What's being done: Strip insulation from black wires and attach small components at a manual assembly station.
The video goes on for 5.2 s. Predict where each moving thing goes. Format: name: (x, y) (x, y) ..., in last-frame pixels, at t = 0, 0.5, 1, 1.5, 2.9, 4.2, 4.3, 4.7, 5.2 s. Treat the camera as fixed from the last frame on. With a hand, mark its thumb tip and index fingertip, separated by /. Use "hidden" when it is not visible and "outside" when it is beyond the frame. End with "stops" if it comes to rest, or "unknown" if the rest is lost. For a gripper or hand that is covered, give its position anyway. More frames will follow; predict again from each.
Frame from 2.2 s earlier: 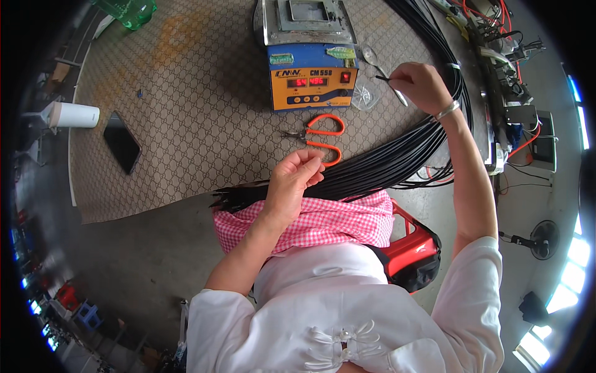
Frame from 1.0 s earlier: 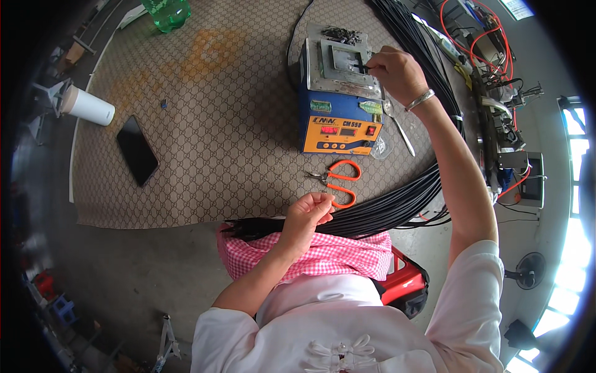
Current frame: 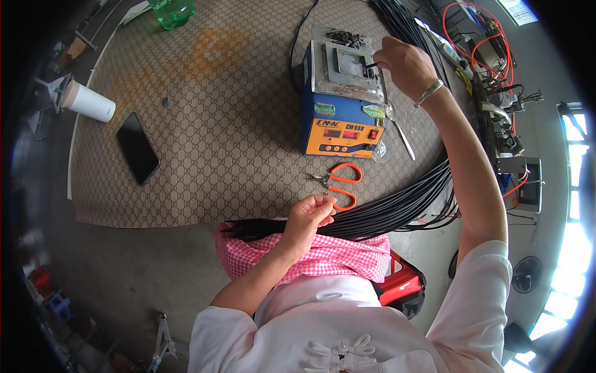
black cable: (372, 65) (369, 67) (361, 67) (362, 66) (400, 136) (384, 159) (381, 155) (376, 81) (363, 72)
left hand: (331, 203)/(336, 201) (329, 203)/(334, 202) (329, 204)/(334, 203) (330, 204)/(335, 203) (341, 112)/(362, 116) (339, 128)/(358, 134) (337, 124)/(356, 130) (338, 141)/(350, 141) (331, 151)/(341, 151)
right hand: (382, 57)/(381, 59) (380, 61)/(379, 62) (370, 57)/(369, 59) (370, 56)/(370, 58) (393, 110)/(379, 110) (374, 149)/(373, 143) (373, 147)/(373, 141) (385, 87)/(385, 81) (373, 69)/(375, 69)

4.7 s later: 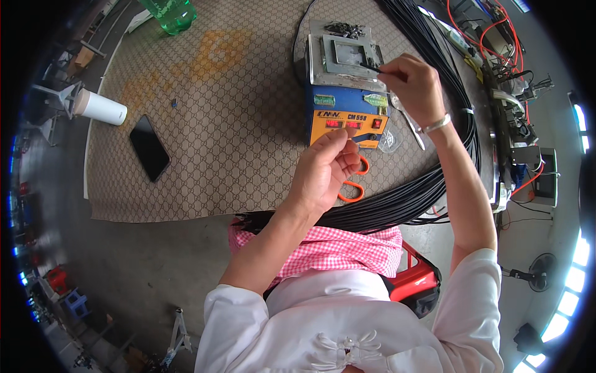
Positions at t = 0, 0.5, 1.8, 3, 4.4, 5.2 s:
orange-handled scissors: (353, 181) (353, 181) (353, 181) (370, 198) stops
black cable: (376, 70) (364, 62) (391, 185) (346, 203) (347, 204) (348, 208)
left hand: (339, 132)/(352, 131) (334, 142)/(344, 141) (371, 156)/(376, 151) (333, 180)/(336, 167) (337, 181)/(341, 169) (340, 183)/(344, 169)
right hand: (386, 75)/(385, 69) (375, 59)/(376, 59) (389, 163)/(386, 161) (356, 199)/(353, 201) (357, 209)/(354, 196) (355, 203)/(354, 199)

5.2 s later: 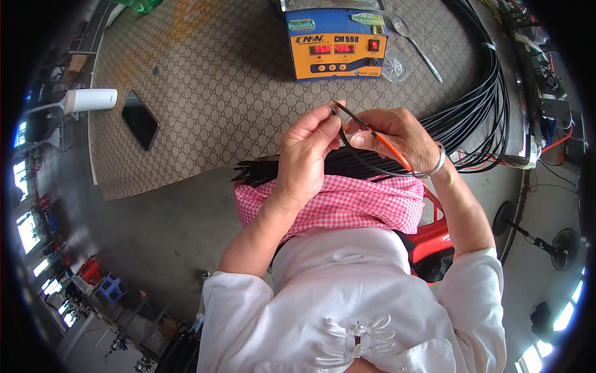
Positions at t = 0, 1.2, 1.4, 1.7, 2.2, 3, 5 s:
orange-handled scissors: (375, 134) (375, 135) (376, 127) (359, 108) (364, 99) stops
black cable: (349, 147) (351, 150) (351, 150) (359, 149) (429, 183) hidden hidden
black cable: hidden hidden hidden hidden hidden (457, 190) (367, 179)
left hand: (335, 118)/(341, 102) (336, 119)/(343, 108) (335, 121)/(342, 112) (333, 123)/(339, 114) (387, 189)/(389, 165) (402, 205)/(406, 190) (348, 166)/(340, 172)
right hand: (354, 139)/(357, 137) (353, 142)/(364, 132) (354, 130)/(367, 121) (363, 109)/(358, 83) (431, 192)/(434, 190) (492, 155)/(487, 161) (387, 185)/(388, 178)

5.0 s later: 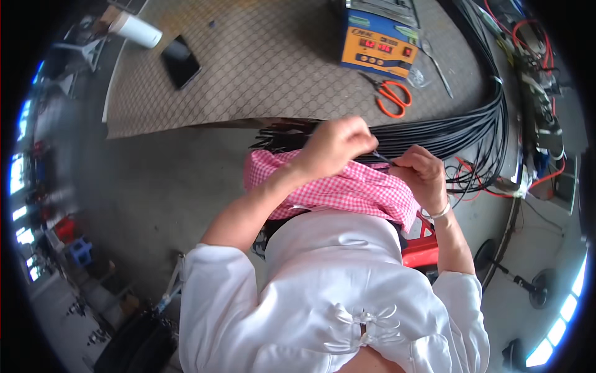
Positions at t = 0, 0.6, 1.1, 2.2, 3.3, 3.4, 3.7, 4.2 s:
black cable: (385, 159) (393, 151) (394, 141) (394, 138) (392, 135) (392, 135) (391, 140) (390, 141)
left hand: (373, 141)/(364, 147) (388, 142)/(387, 139) (386, 129)/(388, 128) (384, 125)/(383, 122) (373, 111)/(379, 120) (372, 111)/(379, 120) (373, 114)/(378, 125) (372, 116)/(379, 127)
right hand: (398, 172)/(401, 164) (396, 158)/(393, 163) (401, 147)/(396, 153) (394, 144)/(399, 146) (393, 142)/(396, 144) (393, 143)/(396, 144) (393, 146)/(395, 148) (392, 149)/(395, 150)

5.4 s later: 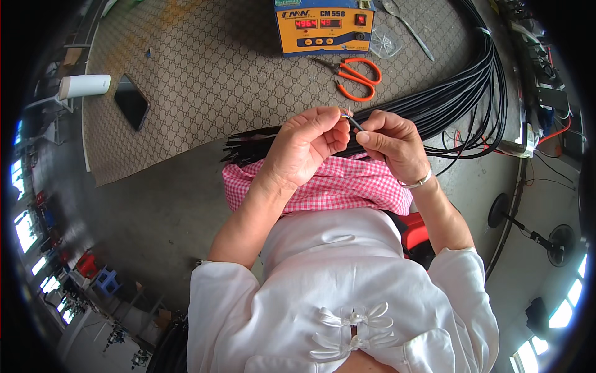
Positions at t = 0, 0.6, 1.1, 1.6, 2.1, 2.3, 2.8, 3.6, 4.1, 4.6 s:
black cable: (359, 127) (355, 131) (377, 104) (372, 102) (372, 105) (372, 106) (374, 110) (407, 48) (401, 45) outside
left hand: (327, 108)/(343, 112) (325, 112)/(337, 119) (325, 112)/(340, 113) (329, 81)/(352, 89) (336, 81)/(351, 93) (338, 82)/(351, 94) (340, 86)/(354, 96) (336, 115)/(343, 117) (338, 120)/(343, 119) (329, 117)/(335, 118)

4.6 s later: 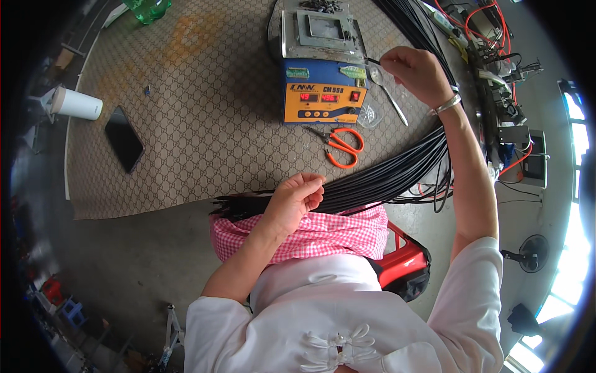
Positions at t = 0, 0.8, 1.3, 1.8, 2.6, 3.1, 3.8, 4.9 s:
black cable: (375, 62) (340, 35) (342, 32) (342, 29) (345, 31) (344, 30) (371, 114) (343, 31)
right hand: (387, 62)/(385, 62) (347, 27)/(349, 30) (350, 26)/(353, 27) (350, 23)/(352, 23) (356, 22)/(351, 23) (353, 22)/(350, 23) (349, 69)/(344, 67) (358, 29)/(354, 29)

